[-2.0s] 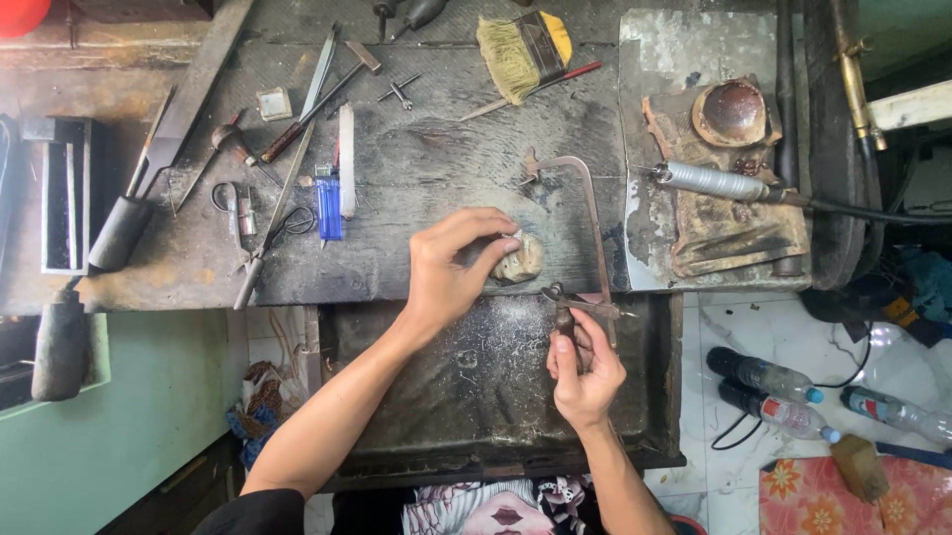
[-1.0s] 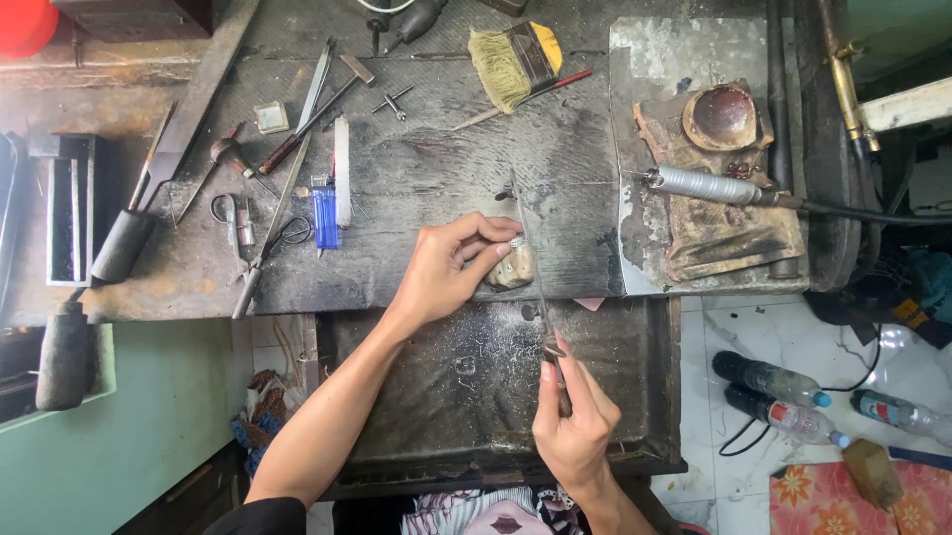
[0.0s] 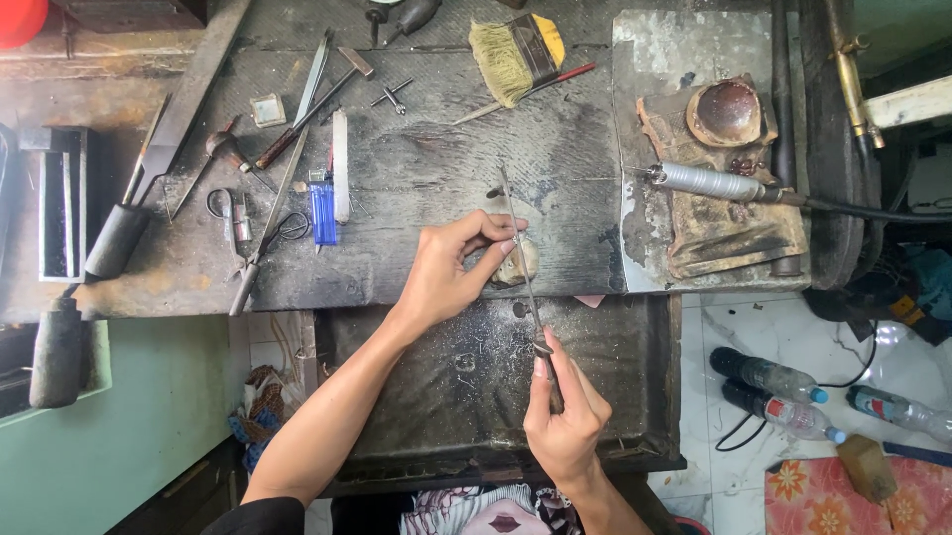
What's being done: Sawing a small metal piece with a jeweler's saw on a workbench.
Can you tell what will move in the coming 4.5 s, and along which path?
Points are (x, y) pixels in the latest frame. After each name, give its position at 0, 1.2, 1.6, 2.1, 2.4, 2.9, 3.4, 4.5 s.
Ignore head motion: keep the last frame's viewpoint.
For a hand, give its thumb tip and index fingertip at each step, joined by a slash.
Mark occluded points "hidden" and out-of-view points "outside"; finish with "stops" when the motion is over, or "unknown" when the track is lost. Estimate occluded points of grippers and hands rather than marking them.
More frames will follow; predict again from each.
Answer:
jeweler's saw: (527, 276) (511, 262) (518, 252) (528, 272) (527, 264) (529, 292) (531, 280) (534, 280)
right hand: (541, 367)/(548, 338) (530, 353)/(537, 321) (531, 345)/(538, 316) (532, 358)/(539, 329) (531, 351)/(538, 323) (531, 377)/(535, 357) (541, 371)/(550, 340) (542, 370)/(552, 347)

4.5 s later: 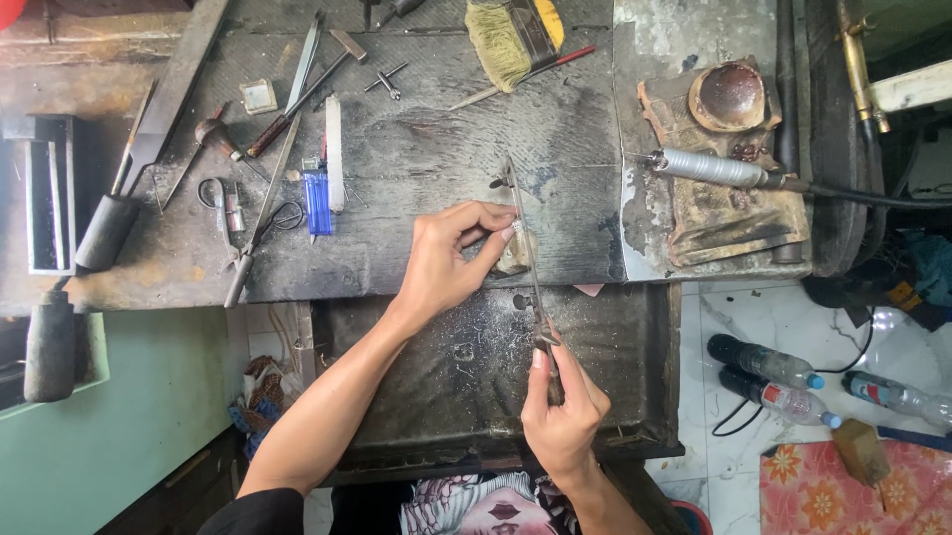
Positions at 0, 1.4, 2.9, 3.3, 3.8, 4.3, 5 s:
jeweler's saw: (531, 267) (522, 247) (531, 269) (529, 270) (529, 273) (529, 273) (518, 262)
right hand: (539, 358)/(550, 335) (536, 340)/(543, 308) (544, 362)/(554, 336) (541, 364)/(552, 337) (542, 366)/(552, 337) (541, 366)/(551, 339) (539, 354)/(545, 320)

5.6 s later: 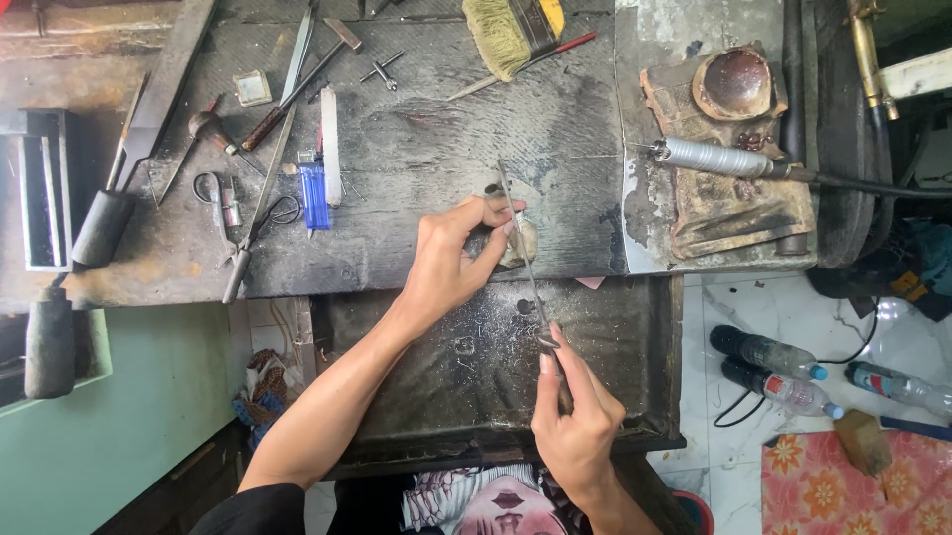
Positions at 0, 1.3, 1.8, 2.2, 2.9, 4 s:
jeweler's saw: (528, 269) (531, 262) (529, 267) (527, 267) (529, 267) (508, 235)
right hand: (547, 365)/(553, 337) (548, 362)/(556, 338) (546, 363)/(554, 332) (546, 363)/(554, 332) (547, 364)/(555, 337) (543, 333)/(546, 296)

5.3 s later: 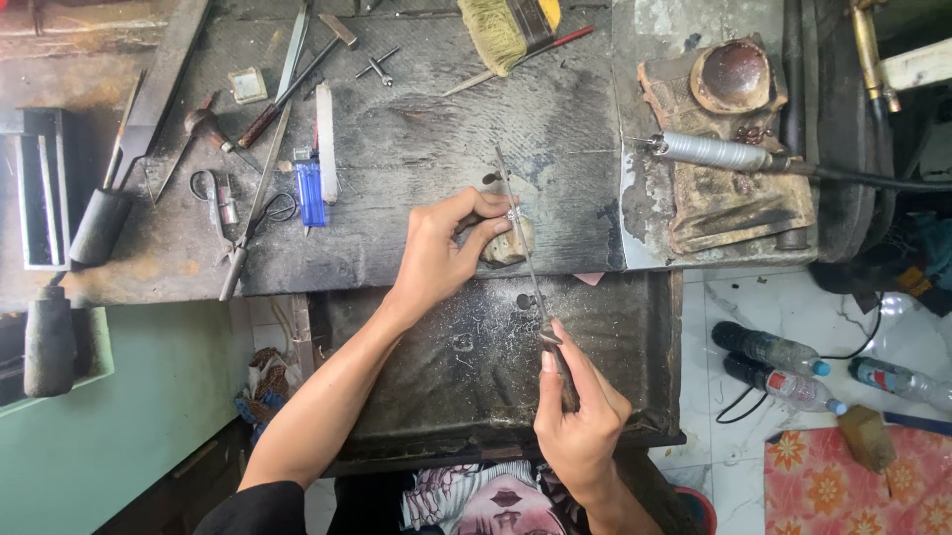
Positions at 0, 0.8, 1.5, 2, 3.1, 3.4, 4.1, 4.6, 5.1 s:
left hand: (503, 227)/(499, 218) (508, 230)/(503, 210) (507, 233)/(493, 229) (504, 235)/(488, 237) (503, 231)/(490, 230) (505, 233)/(493, 231) (503, 229)/(502, 212) (502, 232)/(504, 223) (505, 234)/(503, 228)
right hand: (548, 363)/(558, 331) (551, 363)/(558, 331) (549, 365)/(556, 334) (539, 339)/(544, 302) (557, 369)/(566, 339) stops

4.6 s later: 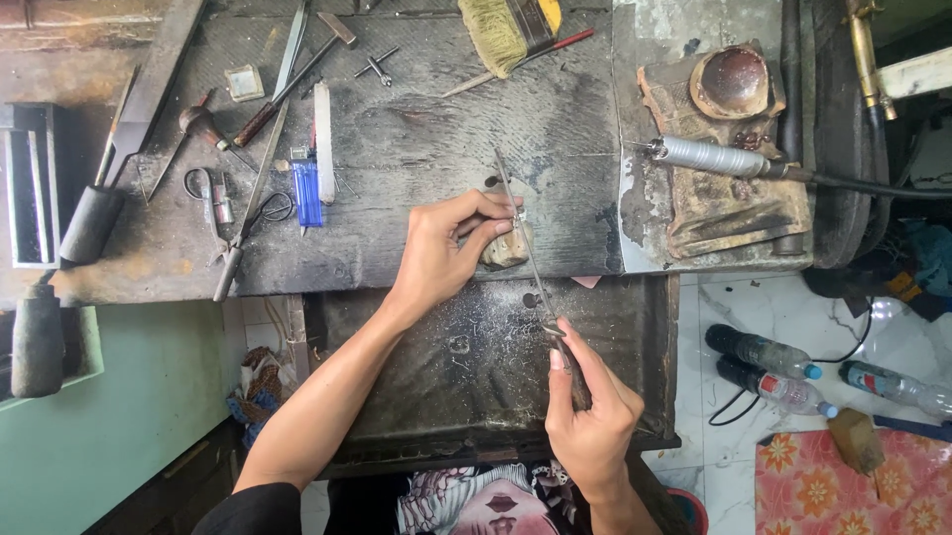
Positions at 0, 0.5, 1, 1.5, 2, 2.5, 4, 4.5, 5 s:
jeweler's saw: (531, 259) (532, 258) (533, 256) (529, 243) (562, 251) (576, 264) (528, 261) (529, 262) (516, 250)
right hand: (556, 362)/(567, 330) (554, 362)/(566, 332) (556, 357)/(566, 331) (551, 334)/(557, 308) (556, 345)/(563, 310) (573, 364)/(578, 330) (547, 362)/(555, 334) (547, 363)/(555, 335) (542, 356)/(548, 317)

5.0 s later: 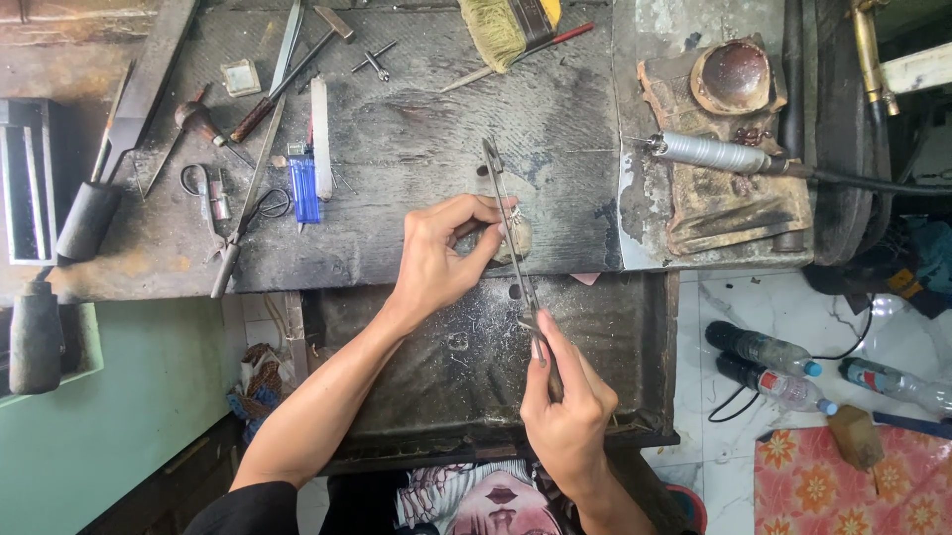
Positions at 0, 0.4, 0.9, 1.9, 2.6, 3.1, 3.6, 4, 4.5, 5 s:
jeweler's saw: (512, 250) (506, 222) (512, 228) (525, 257) (523, 254) (513, 242) (526, 264) (528, 266) (519, 243) (525, 261)
left hand: (495, 232)/(495, 229) (496, 229)/(496, 224) (499, 229)/(495, 227) (499, 225)/(499, 221) (499, 226)/(492, 231) (498, 229)/(486, 236) (497, 229)/(490, 229) (497, 228)/(491, 228) (497, 229)/(491, 227) (499, 224)/(500, 202)
right hand: (539, 357)/(544, 318) (531, 325)/(536, 287) (534, 330)/(542, 296) (545, 359)/(555, 329) (544, 361)/(552, 332) (537, 337)/(544, 305) (547, 366)/(554, 338) (550, 368)/(559, 341) (541, 346)/(548, 313) (549, 366)/(557, 336)

